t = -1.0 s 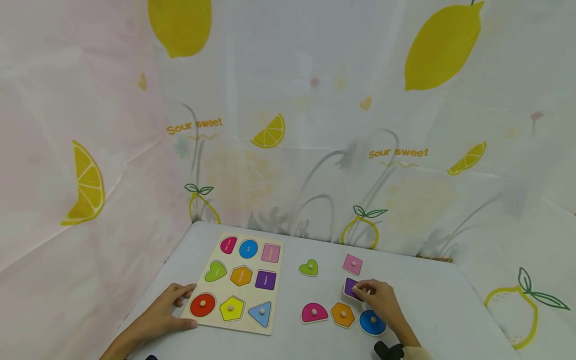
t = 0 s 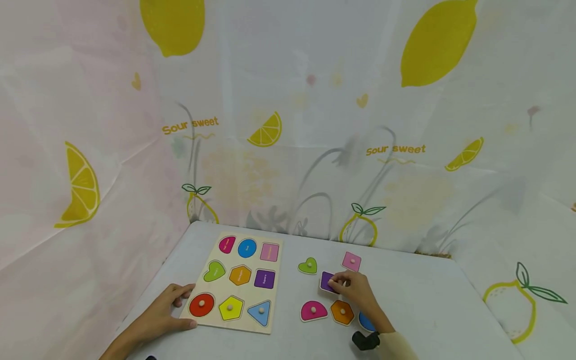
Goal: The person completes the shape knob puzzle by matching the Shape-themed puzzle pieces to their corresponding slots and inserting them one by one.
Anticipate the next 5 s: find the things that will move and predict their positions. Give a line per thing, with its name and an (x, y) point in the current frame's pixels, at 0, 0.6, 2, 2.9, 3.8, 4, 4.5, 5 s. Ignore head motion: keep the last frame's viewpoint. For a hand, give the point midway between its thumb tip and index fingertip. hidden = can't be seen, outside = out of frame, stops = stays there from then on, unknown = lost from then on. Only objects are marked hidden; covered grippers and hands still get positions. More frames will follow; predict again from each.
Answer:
purple square puzzle piece: (329, 282) (316, 278) (283, 280) (267, 278) stops
right hand: (326, 285) (311, 279) (277, 281) (262, 280) (258, 281) (259, 280) (285, 283) (315, 292)

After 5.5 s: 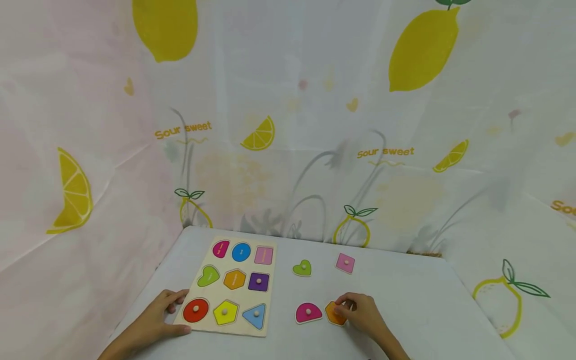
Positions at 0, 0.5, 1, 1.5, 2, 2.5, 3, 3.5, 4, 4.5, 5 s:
orange hexagon puzzle piece: (336, 313) (336, 313) (336, 314) (335, 314) (336, 310) (331, 304) (322, 298) (310, 295) (297, 291) (284, 288) (269, 286)
right hand: (331, 309) (338, 320) (335, 319) (331, 315) (333, 311) (326, 305) (317, 299) (306, 296) (292, 292) (279, 289) (266, 286)

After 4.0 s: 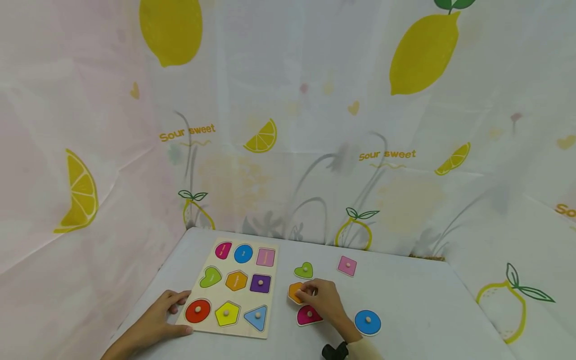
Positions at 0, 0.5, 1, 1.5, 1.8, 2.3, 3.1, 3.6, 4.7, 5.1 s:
orange hexagon puzzle piece: (298, 293) (285, 290) (270, 287) (260, 284) (253, 285) (245, 283) (237, 280) stops
right hand: (293, 293) (280, 291) (267, 287) (255, 286) (249, 286) (240, 283) (232, 281) (229, 282) (257, 273) (281, 271)

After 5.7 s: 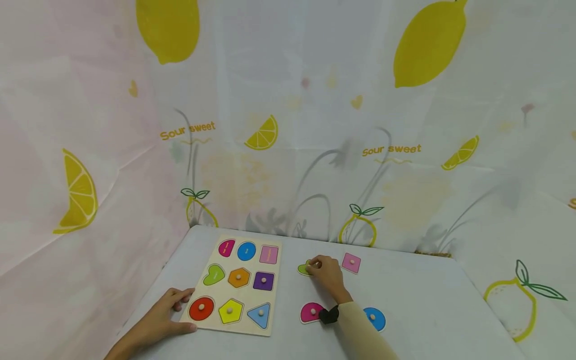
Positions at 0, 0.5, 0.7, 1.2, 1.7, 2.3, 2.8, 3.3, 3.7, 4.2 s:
green heart puzzle piece: (307, 268) (307, 268) (307, 267) (305, 266) (297, 265) (283, 264) (266, 265) (249, 267) (234, 270) (222, 271)
right hand: (303, 267) (304, 268) (305, 268) (303, 265) (295, 266) (280, 265) (263, 266) (245, 268) (229, 270) (219, 271)

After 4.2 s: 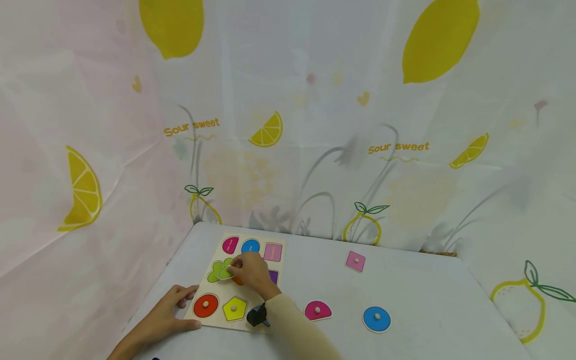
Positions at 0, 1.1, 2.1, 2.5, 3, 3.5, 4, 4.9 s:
right hand: (223, 269) (212, 271) (233, 269) (269, 279) (316, 279) (346, 271) (356, 265) (353, 262)

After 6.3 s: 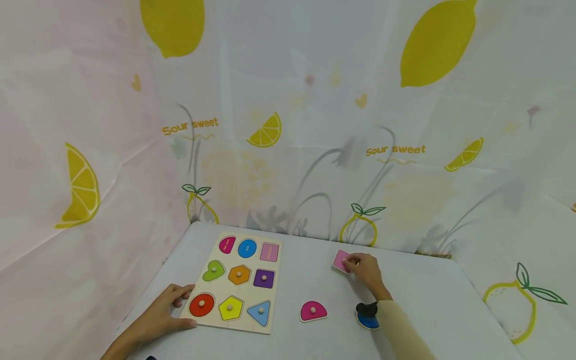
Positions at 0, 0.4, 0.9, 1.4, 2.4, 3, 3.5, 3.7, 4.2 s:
light pink rectangular puzzle piece: (342, 261) (333, 260) (318, 255) (303, 255) (276, 255) (273, 254) stops
right hand: (340, 263) (330, 261) (315, 256) (299, 257) (271, 255) (269, 255) (265, 254) (265, 253) (282, 257)

